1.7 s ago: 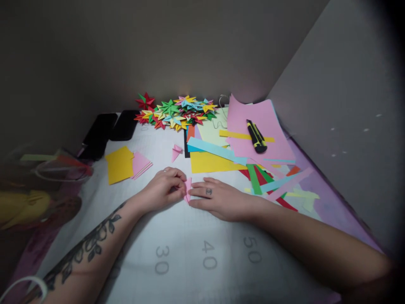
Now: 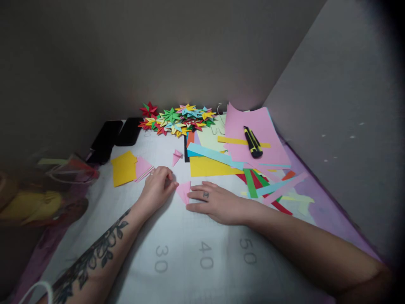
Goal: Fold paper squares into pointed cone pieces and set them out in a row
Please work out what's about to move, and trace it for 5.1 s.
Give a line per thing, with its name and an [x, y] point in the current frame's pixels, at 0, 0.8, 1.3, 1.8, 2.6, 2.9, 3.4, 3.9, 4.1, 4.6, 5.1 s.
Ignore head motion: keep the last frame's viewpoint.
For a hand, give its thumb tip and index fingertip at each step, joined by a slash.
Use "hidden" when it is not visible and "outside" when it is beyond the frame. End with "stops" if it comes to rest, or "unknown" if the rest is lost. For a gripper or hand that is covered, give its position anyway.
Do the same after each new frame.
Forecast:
pink folded paper piece: [184, 192] [183, 190] [184, 189] [184, 191] [187, 180] [200, 183] [202, 194] [202, 198] [201, 192] [199, 189] [195, 186]
left hand: [175, 182]/[171, 180] [174, 181]/[175, 177] [176, 190]/[173, 183] [172, 186]/[176, 184] [178, 182]/[178, 186] [196, 185]/[193, 181] [198, 193]/[202, 196] [193, 195]/[202, 197] [195, 193]/[199, 194] [203, 193]/[200, 194] [202, 192]/[197, 196]
right hand: [201, 206]/[187, 210] [190, 236]/[182, 212] [187, 235]/[181, 211] [189, 238]/[182, 211] [203, 196]/[202, 180] [206, 188]/[213, 196] [211, 185]/[208, 187] [211, 194]/[212, 197] [210, 191]/[211, 195] [206, 190]/[209, 190] [206, 193]/[206, 193]

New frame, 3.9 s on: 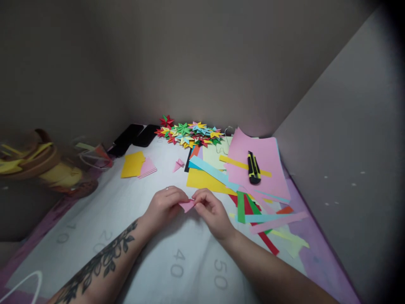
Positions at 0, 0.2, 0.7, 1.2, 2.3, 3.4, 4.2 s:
pink folded paper piece: [188, 205] [189, 200] [188, 197] [186, 193] [186, 198] [188, 199] [200, 199]
left hand: [181, 200]/[189, 204] [184, 200]/[188, 202] [191, 201]/[189, 203] [191, 200]/[186, 203] [191, 203]/[191, 196] [190, 204]/[188, 189] [193, 201]/[192, 204]
right hand: [196, 203]/[197, 206] [196, 201]/[197, 205] [195, 200]/[197, 201] [194, 203]/[194, 202] [194, 202]/[200, 195] [192, 205]/[197, 197] [197, 201]/[201, 203]

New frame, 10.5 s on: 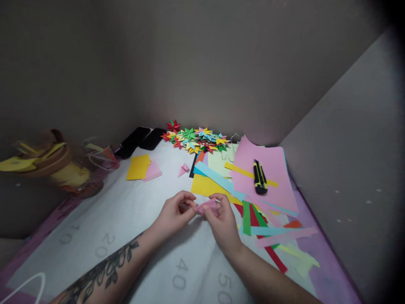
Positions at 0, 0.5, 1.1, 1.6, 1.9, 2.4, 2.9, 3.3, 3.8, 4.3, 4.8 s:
pink folded paper piece: [208, 206] [207, 205] [204, 210] [201, 211] [206, 206] [200, 201] [194, 210] [193, 207] [199, 206] [199, 203] [199, 202]
left hand: [197, 207]/[195, 202] [193, 206]/[192, 198] [195, 209]/[194, 214] [192, 198]/[189, 203] [199, 209]/[194, 214] [200, 212]/[196, 206] [193, 207]/[192, 199] [192, 202]/[186, 199] [186, 205]/[196, 205] [190, 209]/[196, 205] [191, 206]/[191, 209]
right hand: [205, 206]/[210, 198] [206, 201]/[214, 198] [197, 214]/[201, 202] [196, 213]/[202, 201] [201, 207]/[209, 196] [202, 203]/[206, 199] [201, 204]/[203, 204] [200, 208]/[196, 208] [204, 206]/[200, 205] [204, 207]/[202, 208] [201, 206]/[201, 208]

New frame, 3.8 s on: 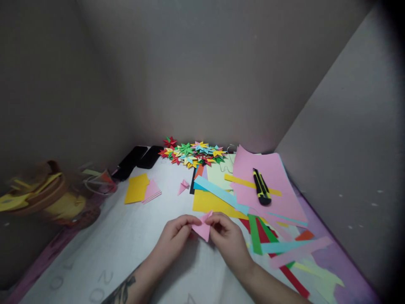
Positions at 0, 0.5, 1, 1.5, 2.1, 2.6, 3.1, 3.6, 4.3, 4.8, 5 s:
pink folded paper piece: [203, 227] [203, 224] [203, 222] [205, 219] [202, 226] [202, 233] [195, 223] [191, 221] [204, 228] [205, 227] [205, 222]
left hand: [190, 227]/[200, 226] [194, 231]/[200, 226] [195, 228]/[196, 231] [198, 224]/[190, 220] [200, 230]/[201, 226] [203, 231]/[201, 229] [194, 220]/[189, 215] [188, 214]/[187, 208] [200, 226]/[202, 225] [197, 222]/[197, 223] [197, 222]/[198, 222]
right hand: [209, 226]/[205, 225] [209, 227]/[207, 229] [206, 227]/[206, 229] [208, 220]/[215, 225] [204, 227]/[210, 230] [205, 227]/[211, 224] [203, 230]/[208, 224] [207, 231]/[208, 224] [209, 225]/[205, 222] [216, 212]/[209, 219] [210, 215]/[206, 220]

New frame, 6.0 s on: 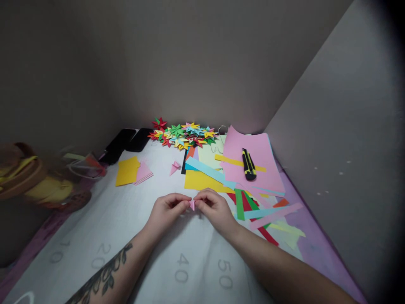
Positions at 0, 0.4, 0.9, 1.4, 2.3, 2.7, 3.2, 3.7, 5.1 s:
left hand: [190, 203]/[191, 201] [190, 205]/[192, 205] [192, 207]/[193, 207] [191, 205]/[192, 207] [188, 200]/[188, 206] [190, 203]/[190, 210] [184, 199]/[183, 205] [188, 203]/[185, 203] [189, 203]/[190, 208]

